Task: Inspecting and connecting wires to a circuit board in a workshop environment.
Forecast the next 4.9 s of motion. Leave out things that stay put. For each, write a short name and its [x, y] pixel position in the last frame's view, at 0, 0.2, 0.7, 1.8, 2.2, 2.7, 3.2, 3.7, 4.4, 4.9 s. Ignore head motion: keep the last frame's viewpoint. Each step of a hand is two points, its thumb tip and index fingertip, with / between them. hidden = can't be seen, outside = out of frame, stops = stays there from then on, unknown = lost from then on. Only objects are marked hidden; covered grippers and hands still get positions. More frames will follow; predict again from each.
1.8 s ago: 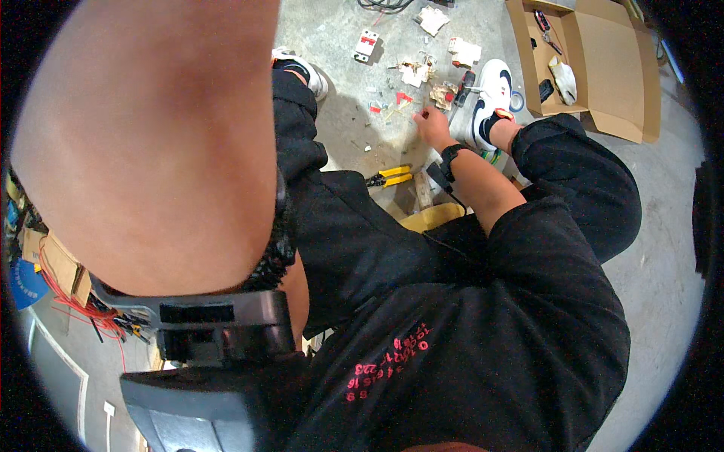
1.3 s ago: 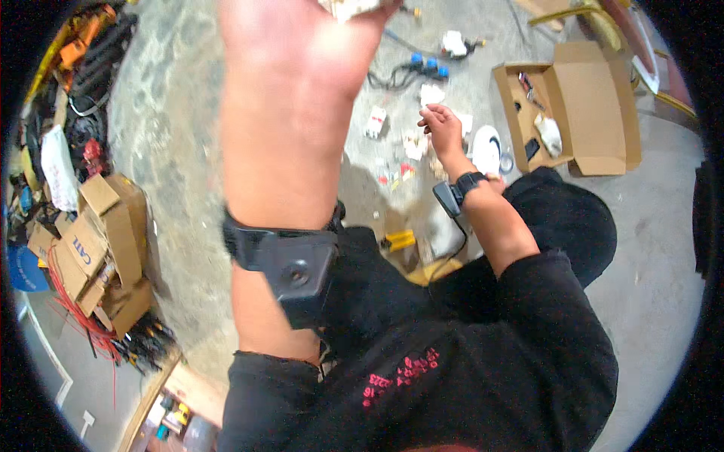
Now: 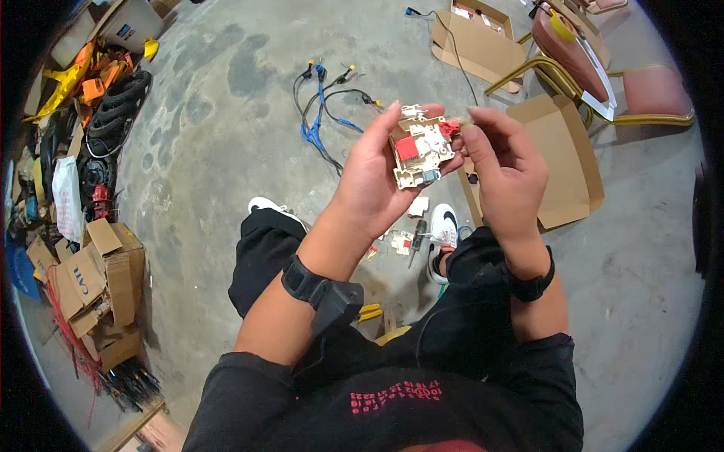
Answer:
small metal breaker part: [465, 125] [468, 126] [456, 130] [446, 138] [443, 145] [439, 143] [434, 143] [448, 138] stops
right hand: [466, 129]/[468, 116] [471, 135]/[471, 122] [463, 140]/[460, 126] [449, 146]/[454, 136] [452, 154]/[455, 145] [444, 154]/[449, 144] [445, 153]/[444, 136] [453, 145]/[451, 128] stops

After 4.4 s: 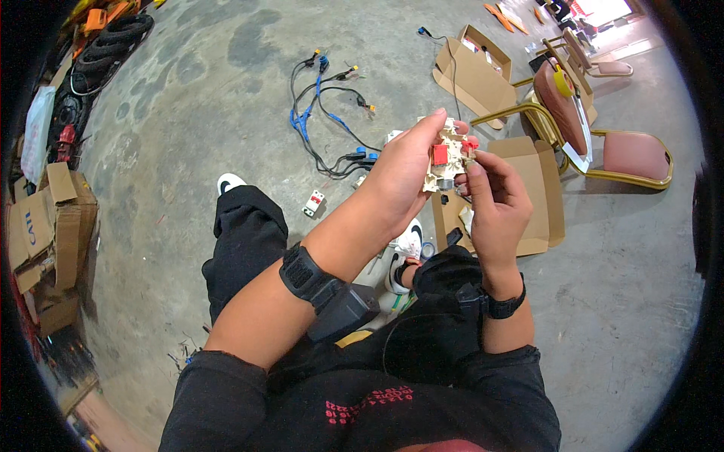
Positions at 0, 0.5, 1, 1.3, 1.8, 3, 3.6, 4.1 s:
opened white circuit breaker with red parts: [448, 156] [446, 155] [448, 154] [437, 160] [430, 155] [428, 156] [434, 155] [448, 155]
small metal breaker part: [471, 160] [469, 160] [468, 154] [456, 159] [453, 154] [449, 153] [452, 153] [464, 153]
left hand: [433, 111]/[467, 128] [432, 109]/[466, 127] [434, 111]/[466, 128] [422, 117]/[454, 131] [414, 113]/[446, 127] [411, 115]/[446, 130] [415, 111]/[449, 125] [428, 114]/[459, 126]
right hand: [471, 168]/[473, 154] [471, 167]/[471, 153] [474, 166]/[476, 152] [460, 172]/[467, 158] [455, 164]/[463, 153] [449, 165]/[458, 156] [452, 166]/[460, 157] [464, 164]/[466, 152]

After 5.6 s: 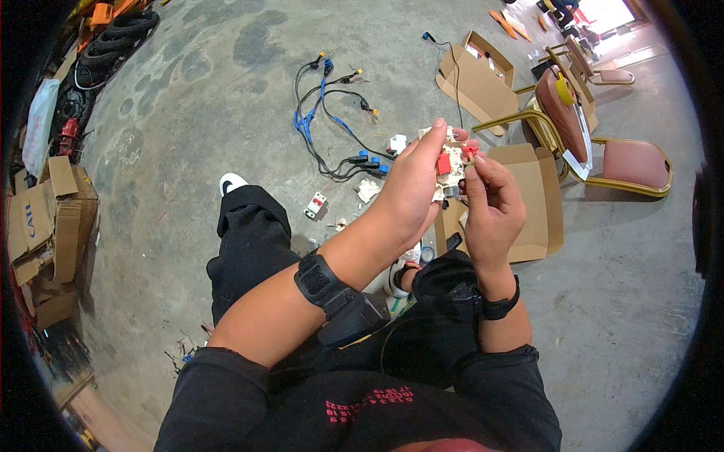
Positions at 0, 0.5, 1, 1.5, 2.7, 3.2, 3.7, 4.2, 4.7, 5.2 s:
opened white circuit breaker with red parts: [451, 164] [445, 167] [442, 165] [439, 168] [436, 166] [440, 164] [440, 164] [440, 165] [435, 157] [435, 156]
small metal breaker part: [469, 162] [463, 162] [461, 164] [458, 164] [456, 162] [459, 162] [459, 163] [458, 163] [474, 165] [501, 174]
left hand: [432, 121]/[466, 134] [427, 126]/[460, 138] [425, 124]/[459, 138] [422, 127]/[456, 140] [416, 124]/[453, 139] [420, 122]/[456, 136] [421, 120]/[459, 136] [422, 121]/[460, 137] [411, 106]/[457, 123] [413, 108]/[460, 121]
right hand: [469, 174]/[475, 161] [463, 175]/[467, 163] [461, 176]/[466, 164] [457, 178]/[463, 168] [459, 176]/[459, 162] [461, 175]/[463, 163] [462, 175]/[465, 163] [459, 176]/[464, 164] [472, 173]/[478, 156] [502, 186]/[496, 158]

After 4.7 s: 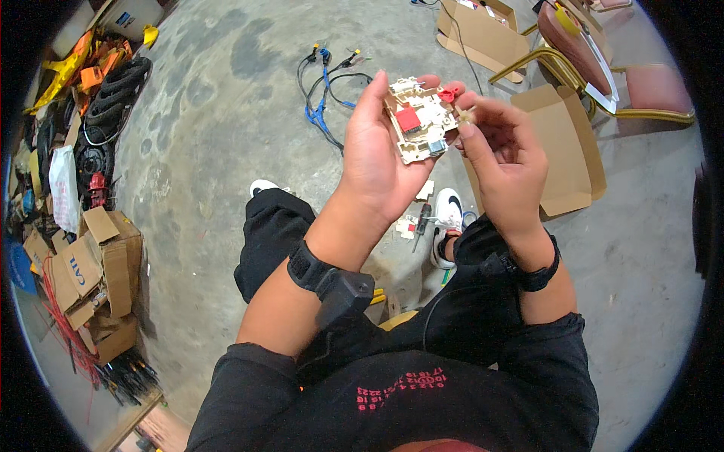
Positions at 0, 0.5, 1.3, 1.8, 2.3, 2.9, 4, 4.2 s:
opened white circuit breaker with red parts: [420, 119] [419, 117] [432, 122] [441, 125] [444, 127] [439, 130] [441, 140] [445, 139]
small metal breaker part: [465, 116] [496, 120] [495, 118] [480, 119] [480, 119] [469, 124] [464, 131] [467, 131]
left hand: [377, 74]/[434, 77] [380, 75]/[436, 73] [384, 72]/[449, 74] [396, 79]/[457, 81] [405, 78]/[462, 84] [398, 84]/[453, 90] [404, 99]/[457, 104] [404, 94]/[457, 100]
right hand: [465, 126]/[467, 106] [498, 132]/[487, 102] [498, 128]/[497, 104] [480, 129]/[484, 112] [481, 132]/[486, 114] [474, 134]/[475, 119] [466, 143]/[469, 131] [470, 140]/[472, 125]

